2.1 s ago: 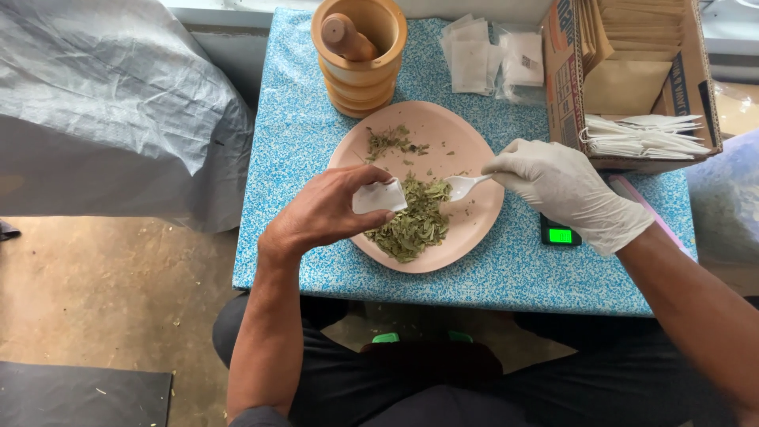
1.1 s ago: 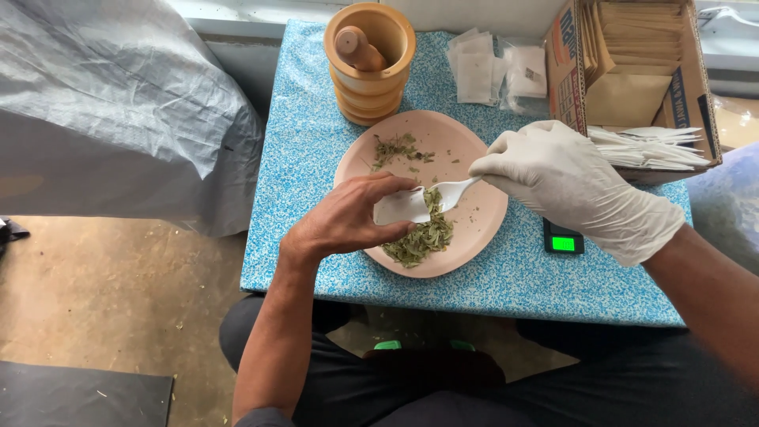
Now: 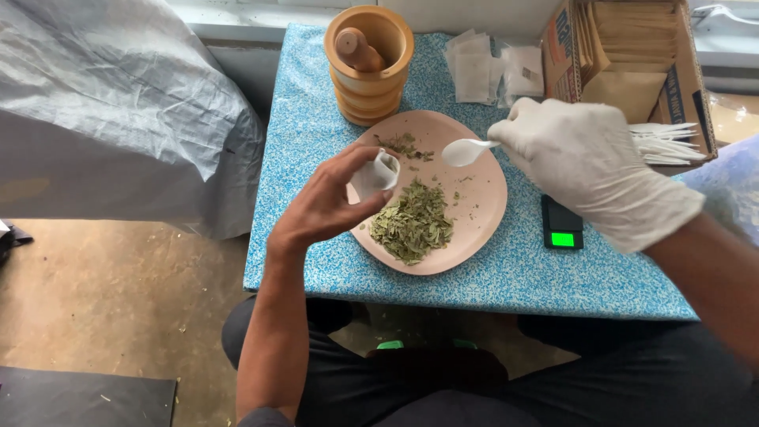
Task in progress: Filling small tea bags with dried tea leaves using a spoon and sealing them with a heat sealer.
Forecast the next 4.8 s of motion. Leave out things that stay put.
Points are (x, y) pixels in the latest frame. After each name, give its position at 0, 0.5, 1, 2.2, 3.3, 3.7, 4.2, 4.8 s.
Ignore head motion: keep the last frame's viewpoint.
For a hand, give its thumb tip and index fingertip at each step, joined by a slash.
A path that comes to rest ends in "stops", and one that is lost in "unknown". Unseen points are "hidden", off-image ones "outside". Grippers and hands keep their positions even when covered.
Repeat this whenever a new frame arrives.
white plastic spoon: (477, 147) (451, 195) (471, 179) (437, 155) (444, 189) (457, 182) (437, 191) (455, 173)
small white tea bag: (375, 177) (379, 173) (381, 184) (391, 187) (371, 182) (369, 185) (371, 188) (387, 199)
left hand: (394, 194)/(393, 164) (395, 202)/(399, 154) (396, 211)/(401, 170) (390, 209)/(407, 173) (377, 208)/(390, 162) (376, 209)/(387, 166) (380, 213)/(391, 169) (383, 222)/(407, 183)
right hand: (502, 133)/(505, 135) (465, 183)/(463, 186) (496, 174)/(485, 171) (485, 119)/(483, 146) (462, 179)/(454, 182) (475, 173)/(469, 175) (456, 180)/(447, 180) (480, 165)/(468, 160)

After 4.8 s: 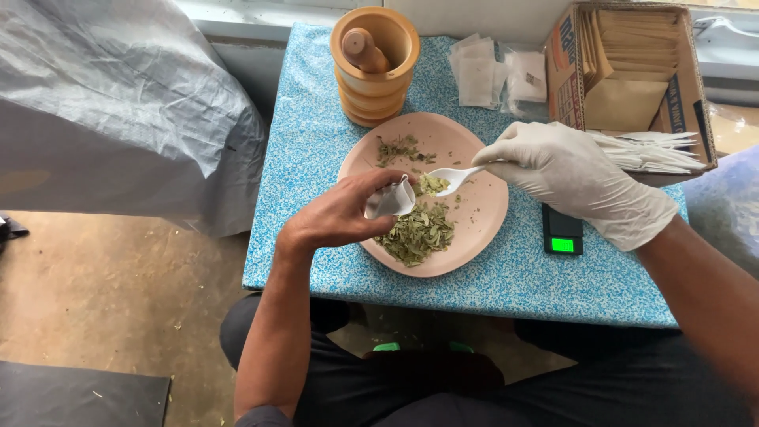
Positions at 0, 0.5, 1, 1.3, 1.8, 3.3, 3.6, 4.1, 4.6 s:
white plastic spoon: (460, 176) (443, 185) (417, 171) (443, 151) (462, 185) (483, 159) (473, 141) (454, 178) (434, 173)
small white tea bag: (391, 199) (395, 203) (389, 183) (384, 177) (373, 163) (368, 167) stops
left hand: (387, 222)/(412, 184) (392, 221)/(414, 179) (392, 205)/(412, 153) (384, 194)/(403, 150) (379, 190)/(391, 138) (377, 192)/(387, 138) stops
right hand: (486, 168)/(474, 163) (465, 168)/(464, 170) (457, 144)/(459, 159) (490, 135)/(487, 147) (483, 193)/(478, 185) (499, 163)/(498, 156) (490, 146)/(488, 138) (478, 176)/(469, 170) (458, 171)/(451, 168)

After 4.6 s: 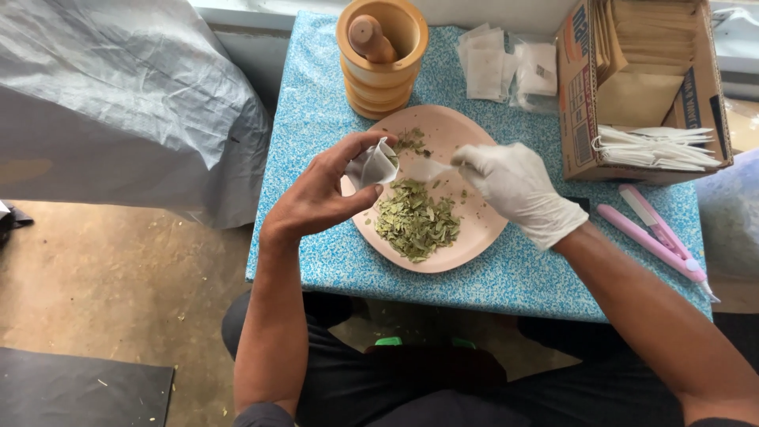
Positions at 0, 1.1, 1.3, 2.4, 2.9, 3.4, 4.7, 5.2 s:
white plastic spoon: (440, 168) (462, 162) (456, 160) (459, 198) (455, 210) stops
small white tea bag: (374, 166) (401, 189) (402, 189) (402, 181) (412, 191) (410, 192) (433, 149) (456, 154)
left hand: (379, 191)/(393, 132) (398, 210)/(423, 163) (398, 211)/(422, 166) (402, 206)/(429, 149) (408, 211)/(442, 147) (410, 213)/(440, 148) (445, 172)/(417, 97) (446, 152)/(446, 138)
right hand: (464, 166)/(457, 163) (493, 155)/(481, 146) (481, 154)/(472, 146) (480, 202)/(478, 199) (454, 196)/(453, 178) (440, 181)/(442, 177) (445, 147)/(451, 147) (481, 150)/(475, 144)

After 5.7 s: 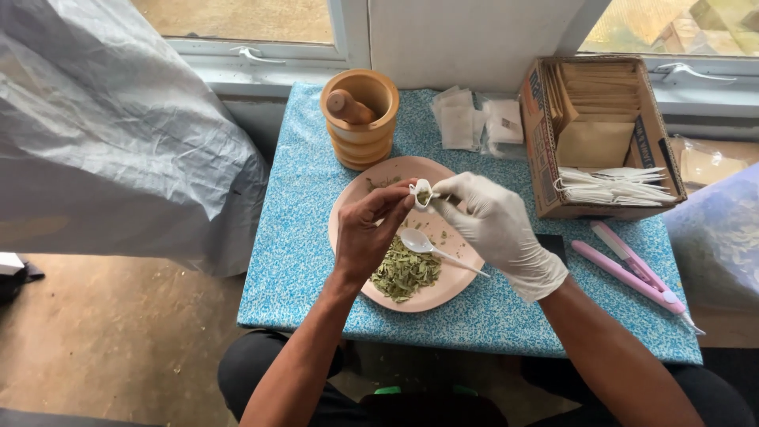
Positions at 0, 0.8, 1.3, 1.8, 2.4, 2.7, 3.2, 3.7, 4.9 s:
small white tea bag: (421, 197) (422, 200) (429, 199) (428, 202) (433, 203) (429, 200) (427, 189) (427, 195) (543, 244)
left hand: (412, 198)/(414, 190) (406, 195)/(404, 186) (422, 206)/(418, 197) (421, 202)/(418, 198) (419, 202)/(418, 197) (420, 203)/(417, 194) (407, 195)/(404, 188) (404, 196)/(401, 193) (386, 186)/(383, 154)
right hand: (439, 192)/(431, 186) (428, 194)/(426, 192) (442, 200)/(439, 196) (446, 202)/(444, 199) (456, 190)/(457, 175) (450, 193)/(444, 191) (447, 208)/(463, 154) (448, 207)/(455, 165) (573, 233)/(572, 213)

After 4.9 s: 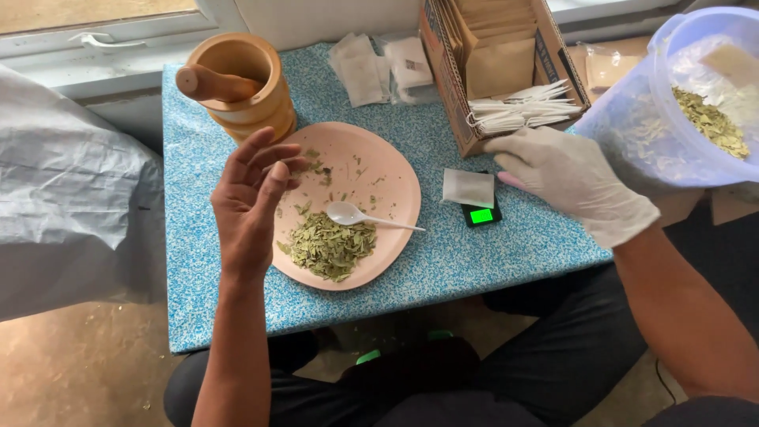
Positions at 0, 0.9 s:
left hand: (282, 168)/(270, 132) (299, 184)/(304, 169)
right hand: (496, 169)/(492, 150) (524, 105)/(508, 104)

